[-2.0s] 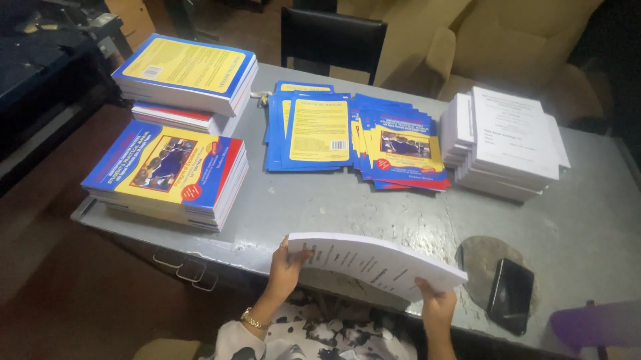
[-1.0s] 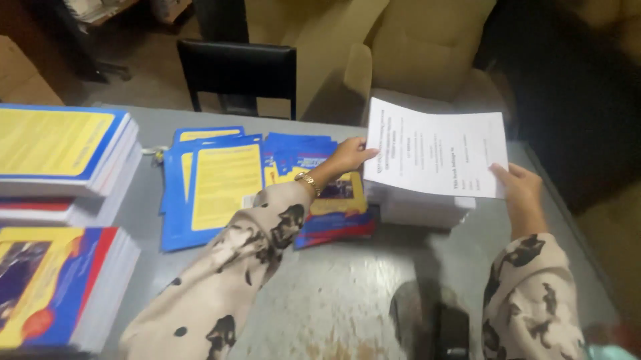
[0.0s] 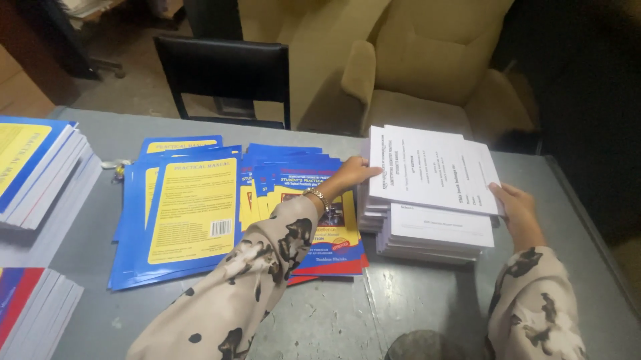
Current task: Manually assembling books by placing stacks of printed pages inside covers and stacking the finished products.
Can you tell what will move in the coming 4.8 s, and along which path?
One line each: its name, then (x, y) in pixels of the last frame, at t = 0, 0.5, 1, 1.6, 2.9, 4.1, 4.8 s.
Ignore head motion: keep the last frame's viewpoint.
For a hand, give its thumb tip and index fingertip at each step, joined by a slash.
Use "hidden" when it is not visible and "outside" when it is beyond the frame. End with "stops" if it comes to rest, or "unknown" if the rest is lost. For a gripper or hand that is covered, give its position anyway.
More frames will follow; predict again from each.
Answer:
blue, yellow and red front cover with photo: (12, 298) (12, 298) (12, 298) (12, 298) (16, 277) (318, 346) (326, 330)
left hand: (381, 170)/(379, 173) (381, 174)/(379, 175) (350, 199)/(348, 204) outside outside outside outside
right hand: (490, 188)/(494, 186) (495, 188)/(500, 181) (502, 185)/(506, 199) (161, 354)/(149, 336) outside outside outside

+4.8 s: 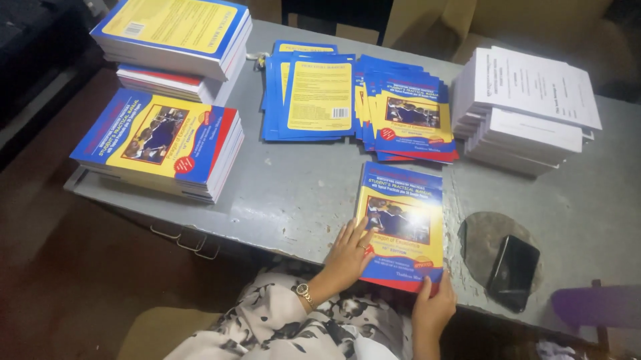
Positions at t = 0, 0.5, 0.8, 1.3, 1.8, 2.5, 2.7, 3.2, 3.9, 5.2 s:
blue, yellow and red front cover with photo: (401, 225) (401, 227) (402, 228) (386, 206) (339, 197) (329, 207) (345, 213) (357, 209) (326, 213) (327, 224)
stack of white printed pages: hidden hidden hidden (424, 231) (399, 231) (405, 234) (406, 236) (409, 237) (412, 231) (412, 229)
left hand: (376, 254)/(375, 229) (376, 255)/(375, 230) (377, 258)/(375, 230) (364, 262)/(367, 235) (333, 248)/(331, 235) (325, 186)/(317, 177) (353, 190)/(347, 182) (359, 188)/(352, 187) (295, 201)/(292, 203) (297, 187)/(293, 192)
right hand: (429, 281)/(445, 270) (432, 283)/(447, 270) (436, 280)/(447, 268) (409, 238)/(401, 218) (362, 200)/(370, 180) (365, 194)/(376, 180) (380, 194)/(388, 177) (386, 198)/(387, 178) (380, 196)/(384, 178) (382, 186)/(383, 170)

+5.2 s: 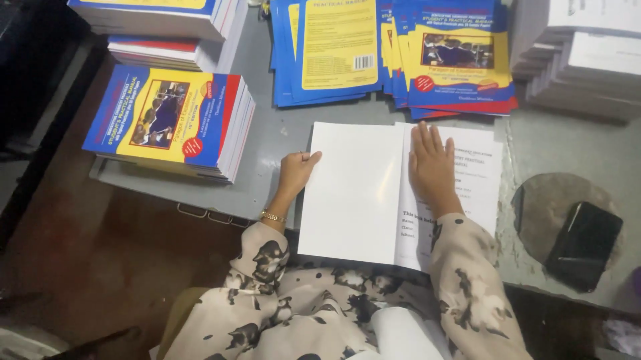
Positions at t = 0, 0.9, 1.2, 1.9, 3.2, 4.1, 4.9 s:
blue, yellow and red front cover with photo: (352, 193) (353, 197) (353, 199) (348, 204) (348, 186) (331, 194) (329, 191)
left hand: (316, 155)/(313, 160) (312, 165)/(311, 178) (313, 168)/(310, 184) (312, 195)/(306, 199) (311, 194)/(306, 201) (295, 208)/(290, 212) (296, 225)/(289, 223)
right hand: (413, 150)/(413, 130) (413, 149)/(414, 128) (413, 149)/(414, 128) (411, 150)/(412, 128) (414, 168)/(417, 146) (413, 168)/(417, 147) (404, 188)/(410, 166)

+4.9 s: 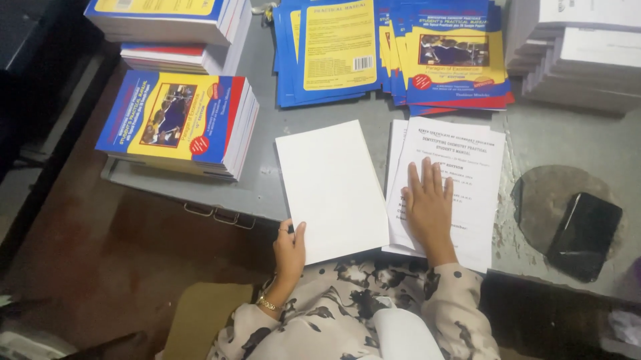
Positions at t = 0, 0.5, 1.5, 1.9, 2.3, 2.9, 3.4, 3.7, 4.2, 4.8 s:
blue, yellow and red front cover with photo: (333, 191) (323, 194) (317, 199) (468, 29) (449, 56) stops
stack of white printed pages: (444, 193) (444, 195) (436, 194) (436, 194) (436, 194) (436, 193) (432, 195) (426, 228) (400, 239) (414, 188)
left hand: (301, 225)/(294, 223) (292, 230)/(285, 227) (306, 218)/(309, 198) (360, 223)/(366, 223) (369, 210)/(371, 208) (412, 124)/(404, 121) (391, 137)/(392, 123) (347, 209)/(343, 194) (332, 237)/(334, 232) (327, 173)/(329, 155)
right hand: (405, 186)/(410, 166) (404, 187)/(411, 166) (380, 254)/(360, 233) (471, 116)/(481, 119) (447, 103)/(456, 108) (436, 267)/(416, 271) (425, 255)/(417, 261) (461, 275)/(464, 271) (453, 270)/(454, 260) (452, 222)/(463, 207)

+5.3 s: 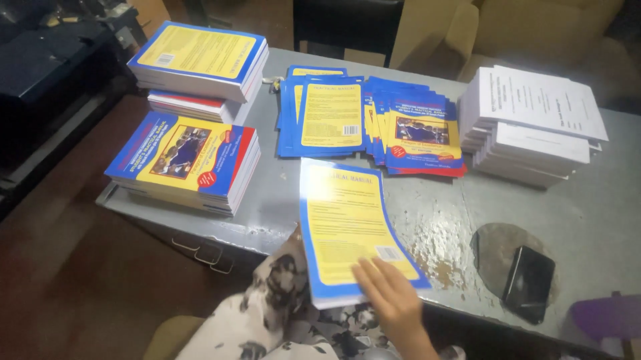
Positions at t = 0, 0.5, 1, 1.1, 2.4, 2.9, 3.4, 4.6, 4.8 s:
stack of white printed pages: (339, 301) (337, 283) (336, 287) (334, 286) (352, 226) (347, 229) (355, 230) (377, 248) (381, 254)
blue and yellow back cover with barcode: (353, 230) (353, 224) (353, 226) (353, 224) hidden (376, 64) (329, 118) stops
left hand: (327, 196)/(335, 189) (337, 145)/(353, 161) (339, 170)/(339, 165) (338, 167)/(337, 161) (358, 250)/(356, 225) (309, 246)/(304, 268) (317, 269)/(318, 280) (321, 235)/(313, 223) (322, 238)/(315, 224)
right hand: (366, 276)/(358, 268) (356, 276)/(341, 262) (349, 281)/(342, 263) (347, 281)/(342, 263) unknown

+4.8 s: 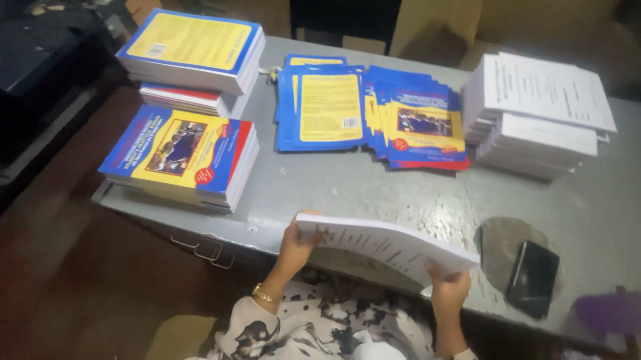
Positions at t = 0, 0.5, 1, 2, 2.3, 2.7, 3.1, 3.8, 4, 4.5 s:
stack of white printed pages: (385, 246) (381, 245) (379, 243) (383, 261) (380, 265) (380, 263) (380, 261) (375, 250) (377, 249) (372, 248)
left hand: (326, 231)/(319, 217) (321, 232)/(319, 218) (318, 232)/(318, 222) (335, 232)/(342, 223) (332, 229)/(339, 227) (331, 227)/(336, 226) (332, 230)/(335, 226) (327, 222)/(318, 208) (413, 233)/(418, 219) (448, 236)/(442, 237)
right hand: (428, 263)/(447, 252) (423, 263)/(436, 248) (425, 265)/(432, 254) (439, 285)/(432, 275) (431, 288)/(427, 273) (437, 288)/(434, 281) (440, 281)/(428, 284) (405, 329)/(445, 277) (406, 324)/(434, 284) (406, 320)/(429, 288)

